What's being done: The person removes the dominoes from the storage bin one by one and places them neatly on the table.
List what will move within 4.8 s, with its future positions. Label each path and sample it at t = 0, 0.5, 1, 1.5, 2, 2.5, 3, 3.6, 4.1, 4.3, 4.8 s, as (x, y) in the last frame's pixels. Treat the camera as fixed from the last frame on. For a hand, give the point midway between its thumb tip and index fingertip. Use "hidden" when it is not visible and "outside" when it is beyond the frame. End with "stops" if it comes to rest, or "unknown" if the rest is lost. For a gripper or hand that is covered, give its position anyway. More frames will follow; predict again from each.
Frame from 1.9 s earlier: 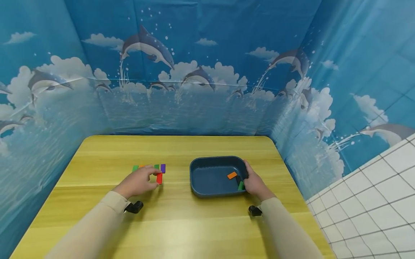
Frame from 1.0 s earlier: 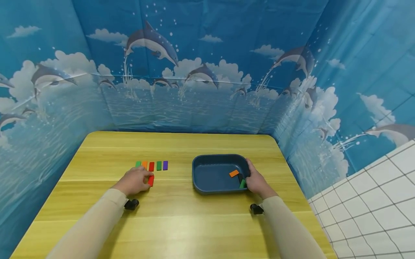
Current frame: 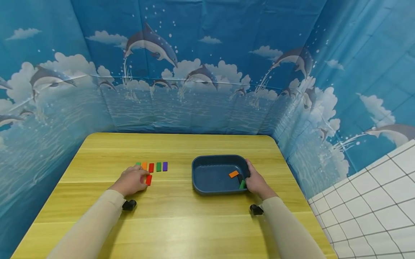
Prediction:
left hand: (155, 180) (158, 177) (208, 164) (241, 167) (240, 174) (242, 177) (237, 178) stops

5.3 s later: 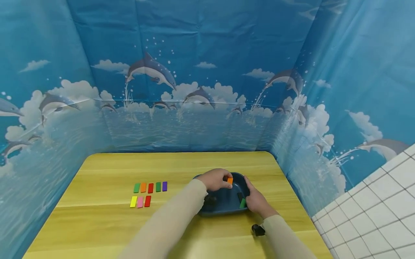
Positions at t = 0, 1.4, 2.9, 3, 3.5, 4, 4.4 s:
orange domino: (230, 181) (156, 197) hidden hidden (156, 200) stops
left hand: (239, 183) (165, 198) (197, 174) (208, 172) (236, 171) (246, 189) (248, 193)

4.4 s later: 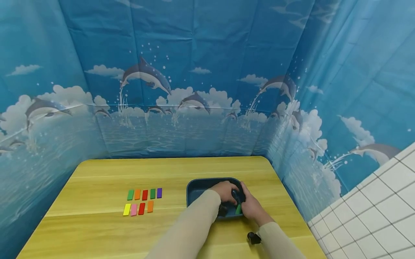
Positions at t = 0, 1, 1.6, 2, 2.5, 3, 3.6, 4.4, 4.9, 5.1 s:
black domino: (237, 201) (236, 200) (236, 200) (236, 199) (234, 188) (195, 181) (163, 197) (157, 204) stops
left hand: (244, 198) (243, 202) (243, 202) (242, 200) (242, 190) (203, 183) (171, 197) (165, 205) stops

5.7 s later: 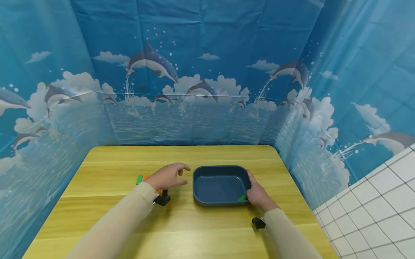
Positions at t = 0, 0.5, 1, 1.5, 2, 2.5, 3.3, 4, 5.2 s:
green domino: (243, 198) (243, 198) (243, 198) (243, 198) (242, 198) (242, 196) (203, 174) (133, 203) (134, 209)
left hand: (196, 177) (241, 173) (250, 184) (248, 196) (249, 199) (248, 196) (211, 175) (142, 203) (141, 209)

